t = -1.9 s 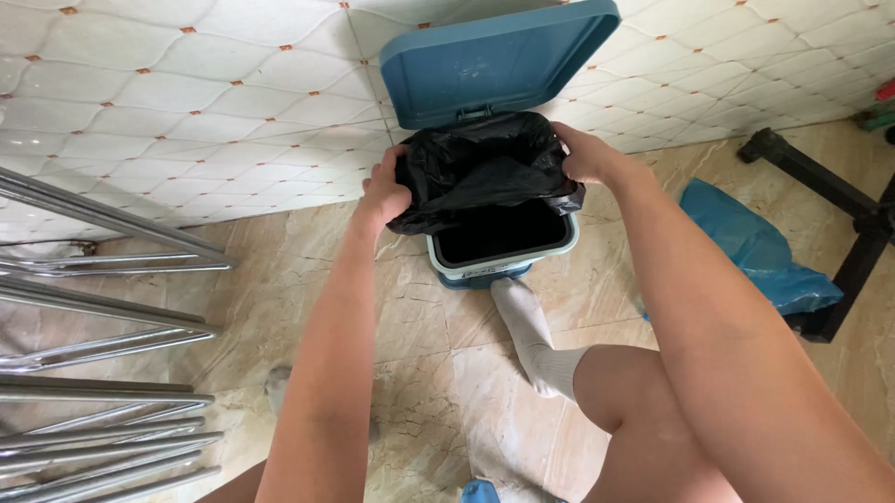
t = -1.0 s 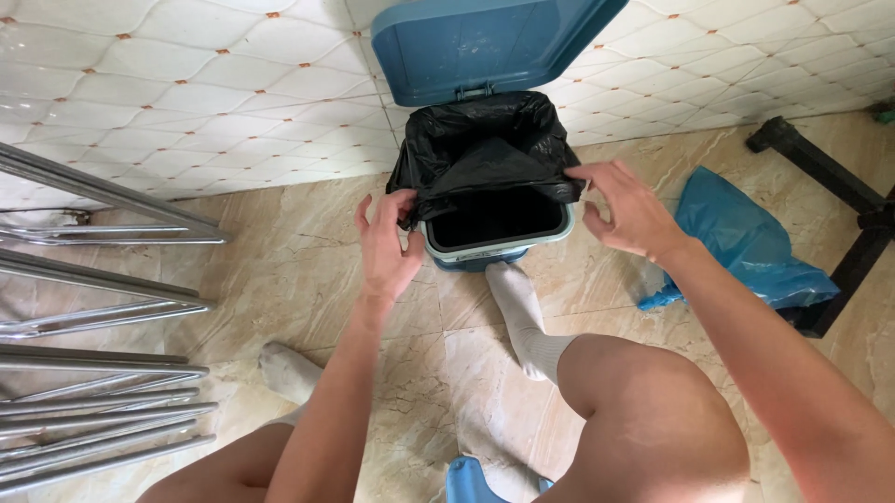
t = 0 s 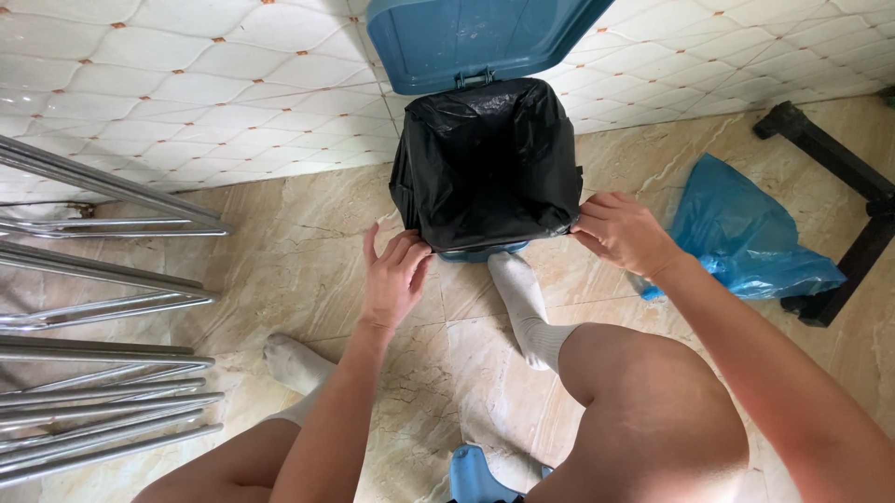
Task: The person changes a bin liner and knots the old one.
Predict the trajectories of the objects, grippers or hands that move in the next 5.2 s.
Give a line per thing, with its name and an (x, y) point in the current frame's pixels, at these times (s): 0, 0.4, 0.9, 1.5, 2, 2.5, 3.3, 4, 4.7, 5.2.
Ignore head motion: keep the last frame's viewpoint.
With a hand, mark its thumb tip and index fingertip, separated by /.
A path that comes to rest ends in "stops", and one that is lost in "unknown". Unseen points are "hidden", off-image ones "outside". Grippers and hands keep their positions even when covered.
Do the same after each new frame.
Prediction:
black bin liner: (487, 165) (486, 166) (506, 177) (509, 167) (505, 171) (506, 175) (508, 176) (498, 162) (503, 158) (504, 159)
left hand: (427, 258)/(428, 251) (415, 227)/(423, 214) (422, 177)/(424, 176) (427, 152)/(426, 141) (459, 240)/(466, 209) (474, 218)/(476, 177) (486, 231)/(484, 204) (449, 181)/(421, 104) (414, 143)/(439, 124) (456, 169)/(433, 146)
right hand: (577, 237)/(575, 228) (562, 219)/(559, 199) (581, 166)/(564, 165) (614, 130)/(620, 117) (515, 232)/(524, 229) (539, 206)/(524, 184) (530, 221)/(515, 202) (527, 135)/(519, 102) (578, 91)/(537, 101) (569, 140)/(581, 110)

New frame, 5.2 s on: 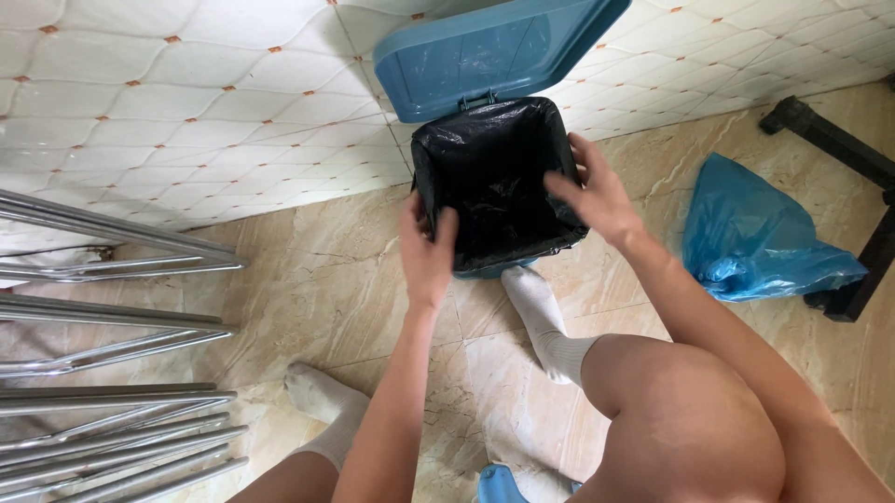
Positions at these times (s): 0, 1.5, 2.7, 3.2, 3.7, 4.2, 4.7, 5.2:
black bin liner: (498, 186) (527, 225) (527, 225) (527, 225) (527, 225) (527, 225) (527, 225) hidden
pedal bin with teal lid: (492, 59) (506, 157) (501, 196) (486, 204) stops
blue plastic bag: (757, 238) (757, 238) (757, 238) (757, 238) (756, 272) (776, 285) (736, 279) (727, 353)
left hand: (449, 212)/(424, 189) (396, 171)/(419, 173) (458, 235)/(439, 238) (669, 249)/(637, 212) (796, 331)/(768, 298) (772, 352)/(746, 323) (768, 310)/(789, 241) (807, 272)/(803, 245)
right hand: (560, 172)/(570, 138) (638, 135)/(604, 135) (594, 218)/(581, 217) (708, 231)/(685, 234) (745, 315)/(761, 293) (708, 312)/(703, 303) (873, 255)/(853, 249) outside

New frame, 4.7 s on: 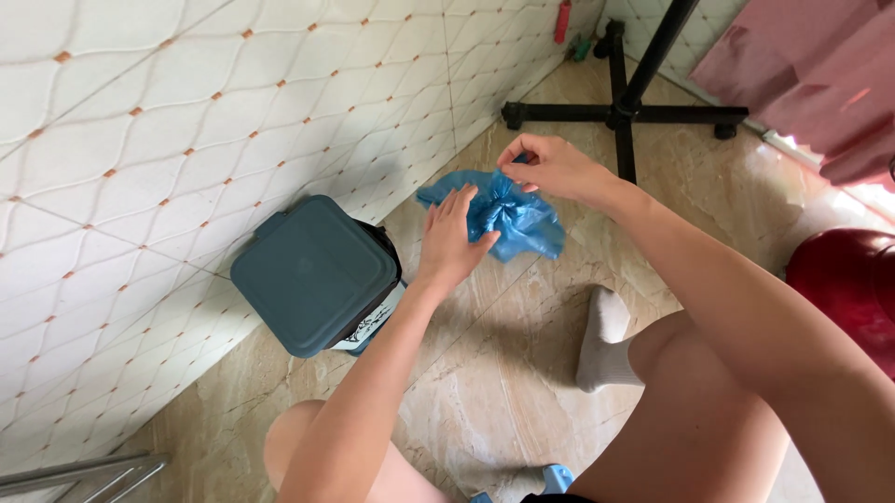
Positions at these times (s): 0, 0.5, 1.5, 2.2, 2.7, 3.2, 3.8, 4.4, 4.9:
blue plastic bag: (503, 217) (502, 275) (458, 265) (452, 273) (473, 299) (464, 302) (497, 254) (471, 288) (453, 260)
left hand: (495, 236)/(472, 188) (448, 217)/(436, 203) (444, 240)/(426, 222) (426, 239)/(427, 222) (436, 233)/(442, 215) (431, 235)/(435, 216) (431, 220)/(417, 213) (359, 189)/(389, 182) (425, 223)/(419, 179)
right hand: (505, 171)/(505, 170) (477, 188)/(467, 167) (444, 199)/(441, 189) (452, 209)/(426, 186) (465, 196)/(460, 186) (461, 199)/(443, 188) (498, 142)/(487, 149) (434, 216)/(441, 172) (459, 206)/(453, 178)

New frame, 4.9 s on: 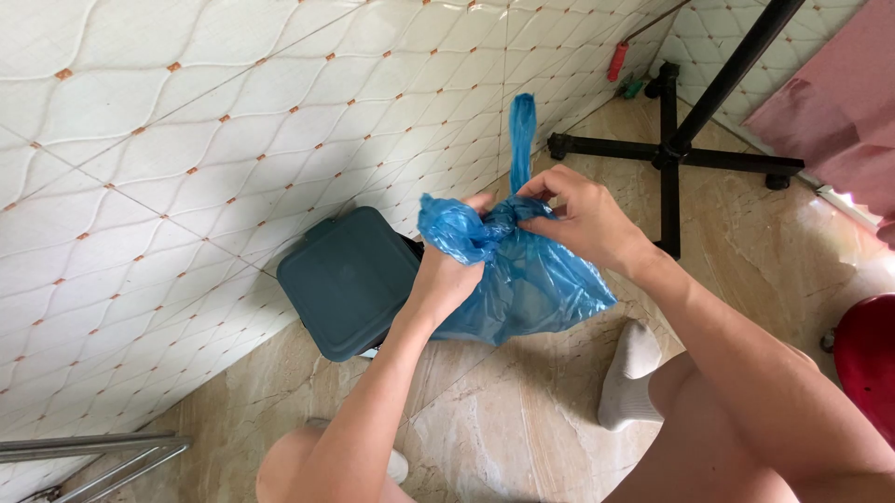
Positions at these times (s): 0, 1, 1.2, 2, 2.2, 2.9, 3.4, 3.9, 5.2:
blue plastic bag: (520, 277) (517, 264) (517, 264) (534, 274) (537, 273) (508, 235) (510, 250) (529, 247) (573, 209)
left hand: (488, 238)/(489, 195) (474, 225)/(473, 209) (458, 227)/(454, 214) (453, 219)/(446, 190) (462, 226)/(465, 195) (406, 185)/(405, 192) (468, 186)/(465, 191) (496, 199)/(486, 206) (482, 310)/(462, 307)
right hand: (525, 226)/(522, 198) (542, 186)/(541, 176) (564, 163)/(567, 155) (559, 175)/(546, 146) (546, 186)/(546, 167) (635, 148)/(633, 130) (518, 210)/(514, 203) (571, 146)/(562, 142) (756, 65)/(695, 96)

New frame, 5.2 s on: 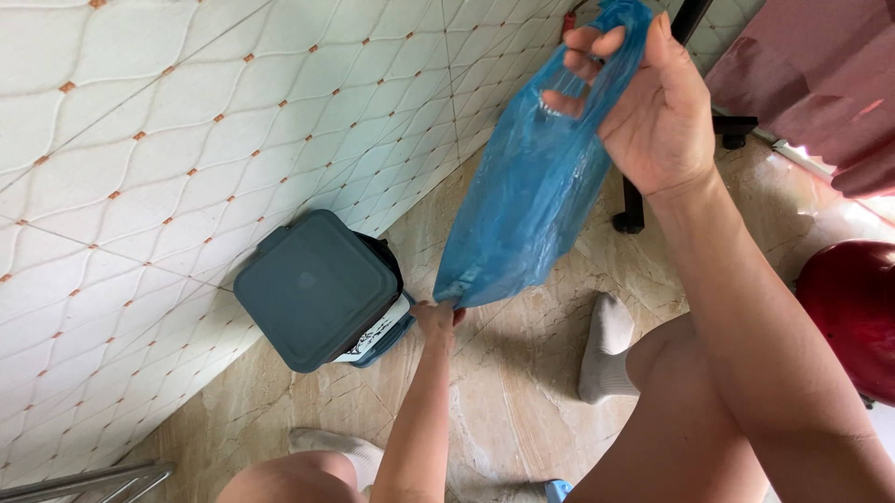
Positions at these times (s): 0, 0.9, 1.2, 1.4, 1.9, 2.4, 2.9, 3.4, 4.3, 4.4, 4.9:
blue plastic bag: (524, 189) (475, 239) (434, 276) (429, 272) (427, 239) (429, 232) (429, 235) (433, 244) (394, 289) (398, 282) (469, 281)
left hand: (453, 299)/(434, 298) (484, 195)/(473, 178) (442, 195)/(440, 189) (441, 200)/(435, 194) (428, 191)/(418, 180) (408, 174)/(414, 182) (411, 170)/(415, 166) (427, 187)/(433, 185) (379, 178)/(370, 193) (358, 173)/(350, 188) (460, 233)/(411, 148)
right hand: (669, 23)/(613, 62) (489, 122)/(483, 54) (455, 233)/(454, 130) (451, 229)/(449, 174) (451, 221)/(454, 206) (455, 226)/(472, 225) (456, 233)/(462, 213) (456, 172)/(450, 159) (435, 225)/(426, 207) (449, 223)/(444, 207) (464, 228)/(471, 210)

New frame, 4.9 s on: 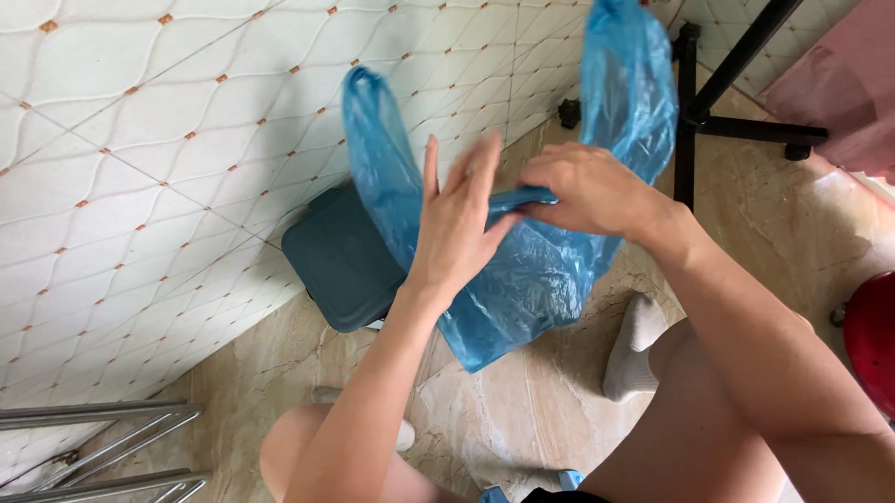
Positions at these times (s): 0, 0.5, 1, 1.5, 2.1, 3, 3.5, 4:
blue plastic bag: (524, 265) (418, 249) (521, 241) (520, 245) (478, 230) (495, 251) (498, 253) (461, 229)
left hand: (522, 216)/(491, 124) (529, 229)/(516, 177) (512, 196)/(520, 176) (452, 143)/(415, 112) (370, 115)/(371, 111) (467, 147)/(474, 134) (483, 158)/(474, 155) (342, 117)/(359, 115)
right hand: (524, 213)/(533, 196) (542, 205)/(539, 192) (566, 154)/(593, 39) (527, 178)/(531, 139) (530, 202)/(523, 182) (518, 151)/(518, 121) (530, 147)/(517, 124) (508, 188)/(506, 165)

